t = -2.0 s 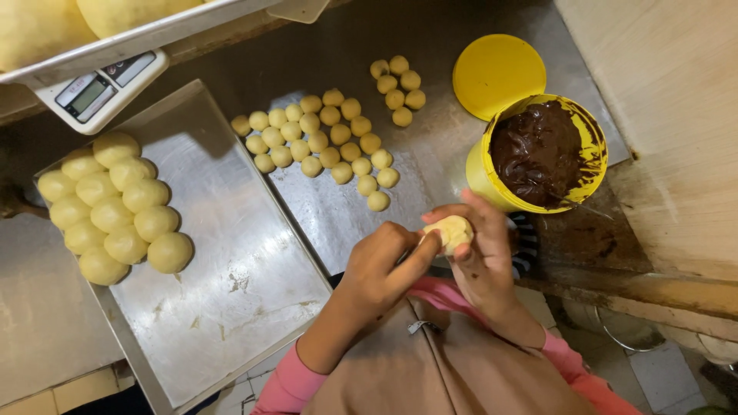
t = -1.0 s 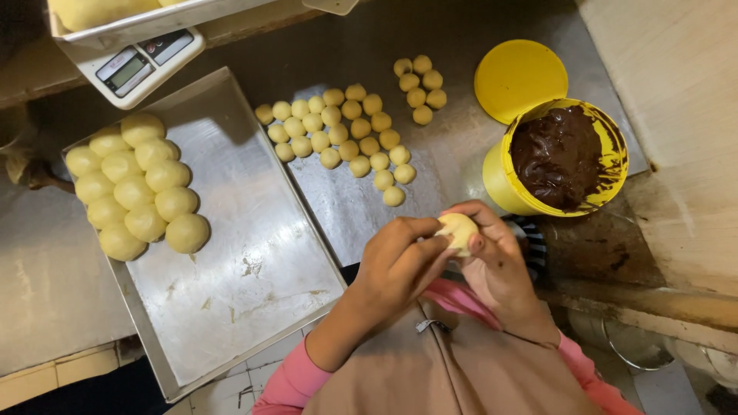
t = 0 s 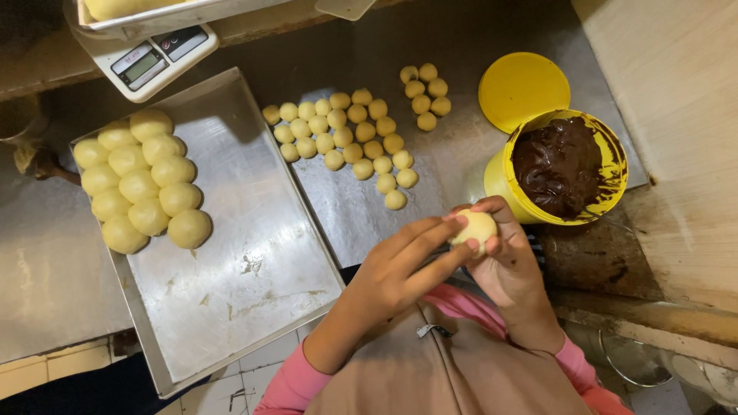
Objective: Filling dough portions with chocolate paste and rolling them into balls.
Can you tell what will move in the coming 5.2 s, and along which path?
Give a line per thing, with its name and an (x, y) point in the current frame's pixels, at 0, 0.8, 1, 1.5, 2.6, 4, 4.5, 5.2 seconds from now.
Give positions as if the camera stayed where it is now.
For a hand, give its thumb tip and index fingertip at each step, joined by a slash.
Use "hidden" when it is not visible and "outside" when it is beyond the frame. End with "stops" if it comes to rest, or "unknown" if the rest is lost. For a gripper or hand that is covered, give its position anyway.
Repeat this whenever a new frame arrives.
small yellow dough ball: (474, 231) (436, 187) (411, 178) (374, 168) (350, 201) (352, 200) (363, 201) (441, 127)
left hand: (454, 254)/(474, 245) (428, 202)/(433, 194) (409, 193)/(418, 185) (370, 188)/(385, 179) (297, 146)/(364, 110) (322, 164)/(371, 126) (316, 163)/(360, 139) (309, 177)/(303, 159)
right hand: (493, 240)/(478, 208) (469, 209)/(448, 181) (444, 188)/(432, 172) (420, 170)/(401, 163) (347, 229)/(332, 193) (323, 208)/(325, 194) (383, 206)/(372, 157) (439, 124)/(458, 114)

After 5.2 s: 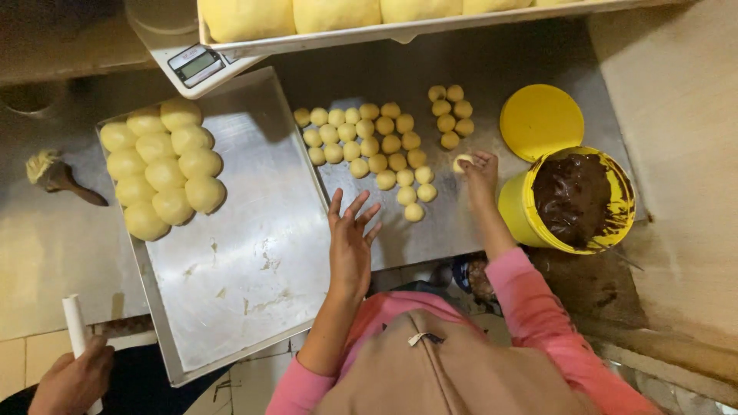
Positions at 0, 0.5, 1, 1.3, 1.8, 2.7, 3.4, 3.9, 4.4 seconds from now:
small yellow dough ball: (464, 164) (472, 142) (482, 149) stops
small yellow dough ball: (427, 193) (427, 193) (443, 189) (459, 193) (452, 214) (505, 218) (588, 196) (580, 187) (618, 193)
long metal spoon: (617, 257) (617, 257) (617, 257) (617, 257) (617, 257) hidden (647, 246) (655, 243) (630, 257)
left hand: (349, 211)/(339, 188) (322, 228)/(324, 214) (362, 221)/(367, 212) (406, 226)/(405, 205) (430, 220)/(425, 207) (446, 230)/(441, 220) (491, 221)/(486, 195) (491, 218)/(483, 193) (520, 227)/(512, 200)
right hand: (461, 160)/(480, 152) (456, 144)/(476, 119) (435, 197)/(446, 187) (464, 192)/(458, 193) (431, 223)/(433, 212) (477, 228)/(462, 217) (618, 239)/(602, 244) (646, 246)/(618, 255) (655, 263)/(620, 264)

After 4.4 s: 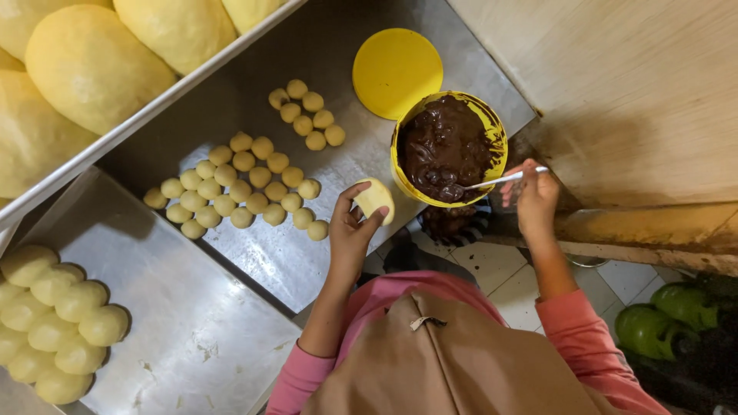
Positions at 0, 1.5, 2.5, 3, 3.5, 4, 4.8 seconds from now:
small yellow dough ball: (374, 201) (381, 198) (373, 217) (366, 217) (362, 225) (366, 250) (276, 303)
long metal spoon: (494, 182) (434, 190) (453, 181) (466, 162) (482, 184) (475, 185) (475, 185)
left hand: (386, 209)/(368, 184) (398, 215)/(375, 173) (381, 249)/(367, 189) (382, 245)/(356, 190) (389, 250)/(355, 197) (387, 281)/(358, 218) (327, 327)/(265, 276)
right hand: (533, 158)/(508, 173) (506, 175)/(472, 176) (515, 145)/(506, 162) (561, 128)/(528, 144) (491, 173)/(477, 182) (392, 271)/(391, 256) (321, 304)/(318, 300)

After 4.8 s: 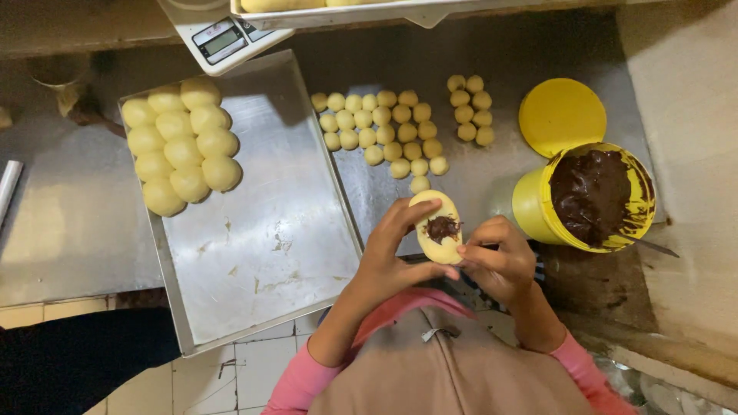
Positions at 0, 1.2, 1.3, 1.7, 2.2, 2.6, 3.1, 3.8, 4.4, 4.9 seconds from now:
small yellow dough ball: (438, 227) (423, 225) (425, 228) (428, 230) (438, 225) (423, 244) (452, 228) (443, 253) (440, 250) (450, 236)
left hand: (458, 275)/(439, 201) (434, 245)/(423, 220) (433, 246)/(424, 227) (421, 236)/(415, 235) (441, 244)/(436, 236) (446, 257)/(395, 230) (442, 260)/(443, 246) (450, 266)/(437, 237) (439, 269)/(435, 258) (442, 265)/(418, 232)
right hand: (455, 256)/(456, 251) (431, 240)/(438, 202) (435, 240)/(438, 211) (436, 243)/(448, 212) (450, 228)/(447, 221) (414, 270)/(434, 234) (460, 238)/(472, 218) (458, 255)/(447, 233) (458, 257)/(430, 237) (460, 235)/(445, 210)

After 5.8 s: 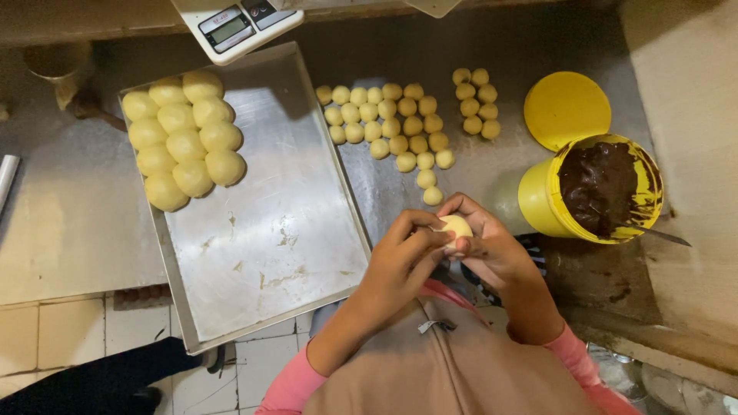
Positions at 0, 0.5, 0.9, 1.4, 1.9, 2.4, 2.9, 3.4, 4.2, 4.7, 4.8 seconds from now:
small yellow dough ball: (454, 231) (446, 235) (455, 229) (472, 224) (454, 223) (464, 212) (468, 226) (476, 229) stops
left hand: (448, 248)/(453, 238) (440, 238)/(434, 241) (439, 231)/(440, 225) (461, 249)/(467, 216) (447, 240)/(448, 228) (459, 226)/(448, 191) (461, 244)/(465, 234) (474, 250)/(455, 206) (462, 248)/(464, 227) (472, 234)/(465, 223) (462, 228)/(470, 220)
right hand: (455, 244)/(441, 213) (459, 241)/(445, 213) (450, 246)/(459, 213) (473, 236)/(471, 210) (468, 229)/(447, 207) (453, 228)/(472, 199) (495, 231)/(466, 208) (484, 249)/(490, 212) (483, 232)/(486, 208) (458, 243)/(481, 228) (462, 244)/(487, 227)

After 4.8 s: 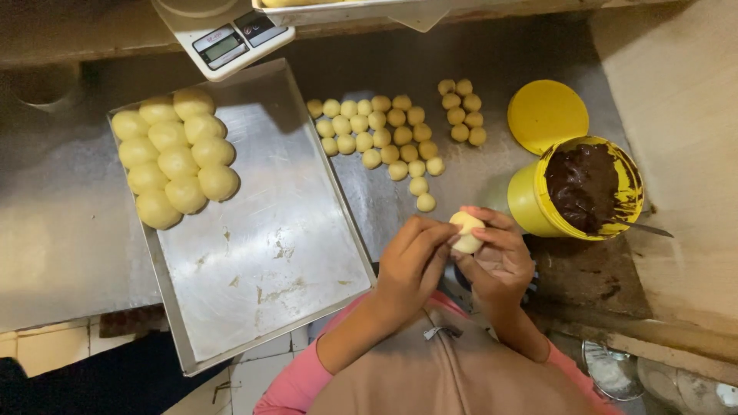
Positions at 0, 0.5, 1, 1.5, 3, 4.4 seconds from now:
small yellow dough ball: (466, 232) (466, 229) (459, 226) (426, 242) (425, 215) (470, 155)
small yellow dough ball: (435, 166) (435, 166) (435, 166) (435, 166) (435, 166) (445, 182)
left hand: (451, 236)/(459, 227) (454, 240)/(463, 228) (455, 243)/(455, 227) (398, 203)/(430, 174) (376, 192)/(391, 195) (401, 212)/(399, 206)
right hand: (451, 252)/(475, 234) (475, 243)/(483, 211) (475, 227)/(464, 203) (396, 256)/(394, 228) (429, 210)/(420, 203) (451, 183)/(448, 180)

